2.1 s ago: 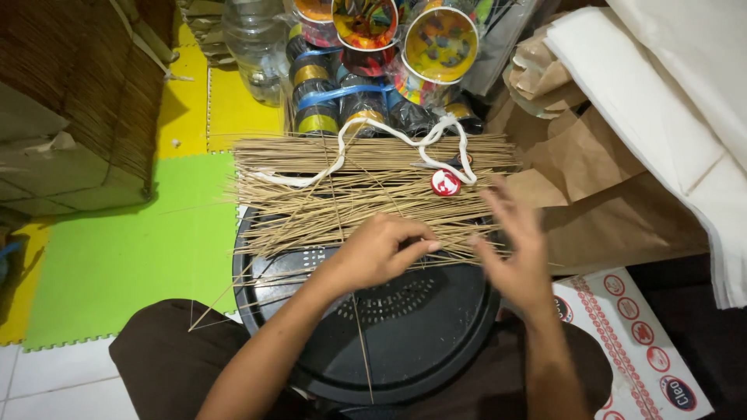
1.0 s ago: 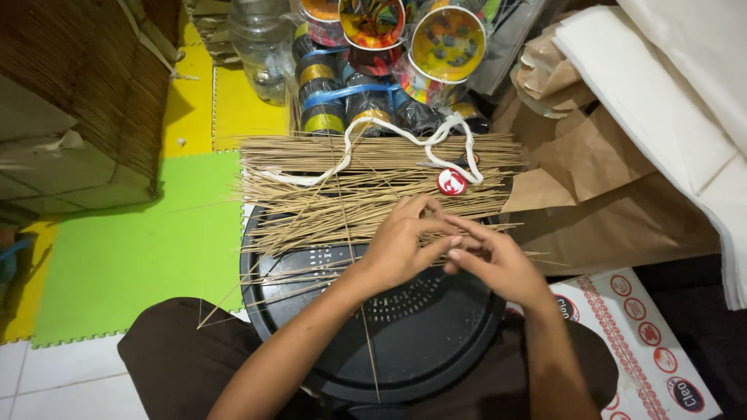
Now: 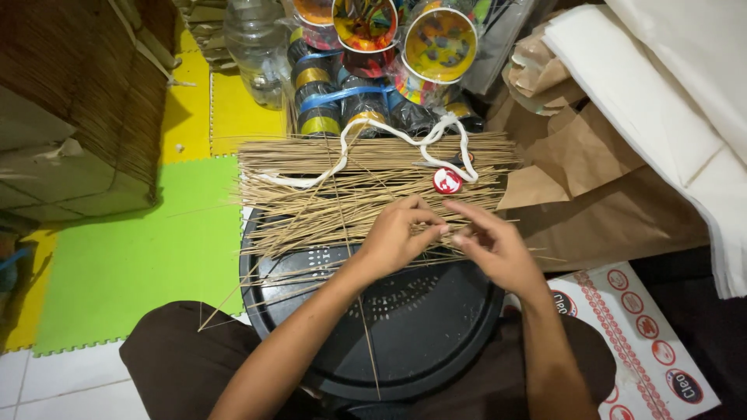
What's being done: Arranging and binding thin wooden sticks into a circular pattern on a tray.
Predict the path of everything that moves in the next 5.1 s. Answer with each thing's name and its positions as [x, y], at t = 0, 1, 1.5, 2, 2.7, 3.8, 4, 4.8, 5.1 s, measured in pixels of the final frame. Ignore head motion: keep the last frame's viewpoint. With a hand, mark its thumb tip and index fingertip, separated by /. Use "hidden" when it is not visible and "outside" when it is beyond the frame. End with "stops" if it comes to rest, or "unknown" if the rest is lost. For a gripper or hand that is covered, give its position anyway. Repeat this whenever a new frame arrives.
left hand: [443, 231]/[443, 227] [435, 223]/[437, 221] [432, 222]/[432, 220] [420, 217]/[420, 215] [428, 219]/[430, 216] [416, 216]/[420, 214] [414, 217]/[418, 215] [407, 219]/[411, 216] [405, 218]/[410, 215]
right hand: [457, 243]/[444, 204] [522, 226]/[524, 182] [542, 235]/[549, 179] [498, 230]/[510, 206] [499, 220]/[500, 203] [423, 233]/[417, 227] [416, 238]/[414, 229] [425, 235]/[420, 227] [417, 242]/[416, 225]

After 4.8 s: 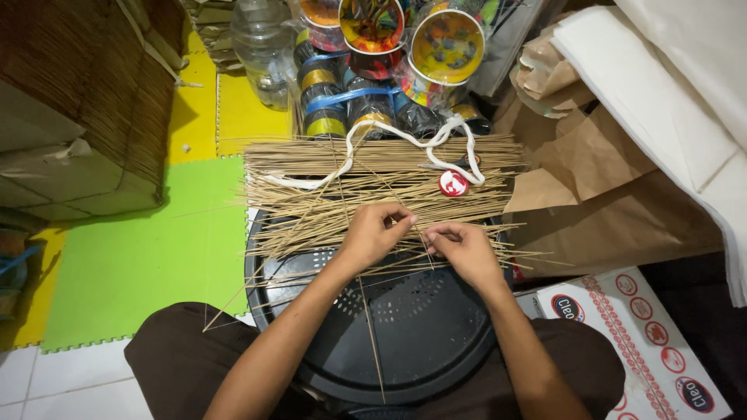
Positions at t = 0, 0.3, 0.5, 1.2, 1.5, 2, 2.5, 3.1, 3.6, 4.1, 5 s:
left hand: [411, 221]/[416, 218] [410, 219]/[415, 216] [409, 223]/[412, 222] [400, 227]/[397, 211] [394, 229]/[398, 223] [406, 240]/[407, 234] [398, 226]/[413, 215] [412, 229]/[406, 225] [409, 230]/[417, 233] [414, 228]/[415, 234] [405, 231]/[415, 227]

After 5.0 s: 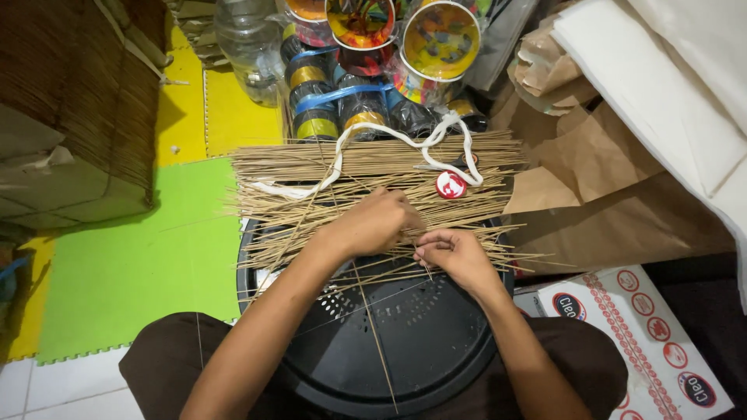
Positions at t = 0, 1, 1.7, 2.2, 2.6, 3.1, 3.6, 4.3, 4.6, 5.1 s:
left hand: [401, 240]/[411, 235] [397, 236]/[393, 232] [408, 238]/[415, 233] [404, 241]/[406, 239] [412, 250]/[414, 246] [398, 252]/[393, 242] [405, 245]/[405, 245] [417, 251]/[414, 243] [410, 250]/[410, 246] [413, 249]/[418, 247]

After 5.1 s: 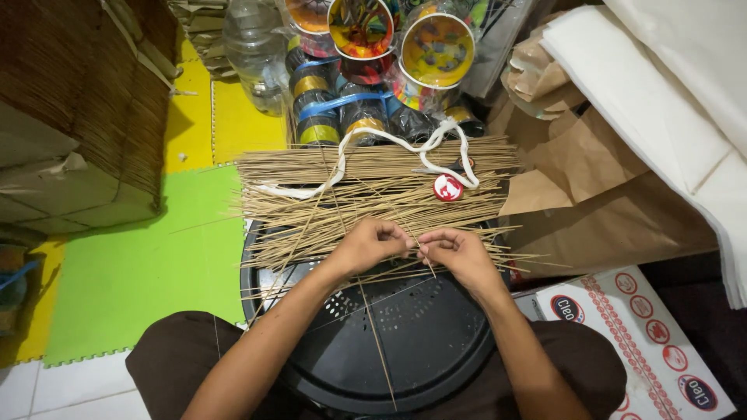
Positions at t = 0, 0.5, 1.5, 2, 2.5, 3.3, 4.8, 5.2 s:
right hand: [421, 251]/[418, 237] [420, 252]/[419, 229] [427, 247]/[425, 227] [429, 245]/[426, 225] [430, 243]/[428, 223] [432, 239]/[429, 220] [427, 242]/[427, 223] [426, 243]/[425, 227]

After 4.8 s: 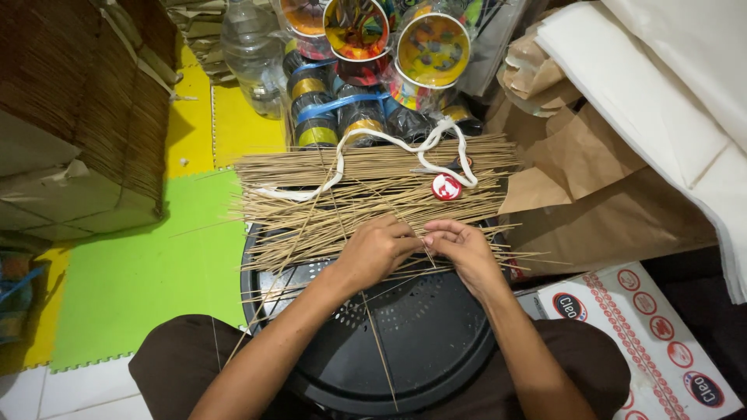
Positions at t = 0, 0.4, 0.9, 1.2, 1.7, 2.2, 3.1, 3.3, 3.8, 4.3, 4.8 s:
left hand: [419, 250]/[419, 250] [417, 252]/[415, 254] [419, 255]/[421, 235] [412, 254]/[419, 237] [422, 249]/[424, 243] [423, 244]/[421, 245] [419, 247]/[417, 246] [418, 245]/[416, 244] [415, 247]/[415, 247] [419, 249]/[421, 246] [448, 249]/[460, 192]
right hand: [426, 242]/[425, 223] [425, 243]/[424, 227] [429, 241]/[428, 226] [431, 242]/[429, 226] [429, 237]/[429, 223] [427, 244]/[426, 238] [446, 233]/[439, 238] [462, 228]/[457, 232] [513, 214]/[499, 198] [528, 194]/[507, 172] [463, 220]/[441, 219]

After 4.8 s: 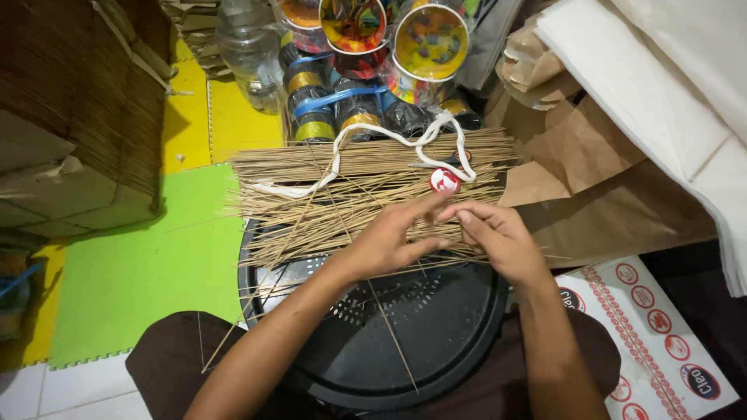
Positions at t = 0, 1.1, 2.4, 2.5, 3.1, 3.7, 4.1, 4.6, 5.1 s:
left hand: [447, 244]/[458, 186] [431, 227]/[438, 234] [414, 244]/[413, 241] [414, 242]/[411, 241] [415, 240]/[410, 239] [400, 244]/[401, 235] [410, 247]/[416, 240] [419, 239]/[421, 237] [406, 200]/[401, 197]
right hand: [461, 214]/[440, 213] [456, 221]/[448, 222] [417, 263]/[416, 271] [417, 263]/[416, 270] [417, 262]/[421, 269] [422, 247]/[416, 256] [419, 270]/[410, 261] [426, 272]/[415, 263] [429, 277]/[415, 266]

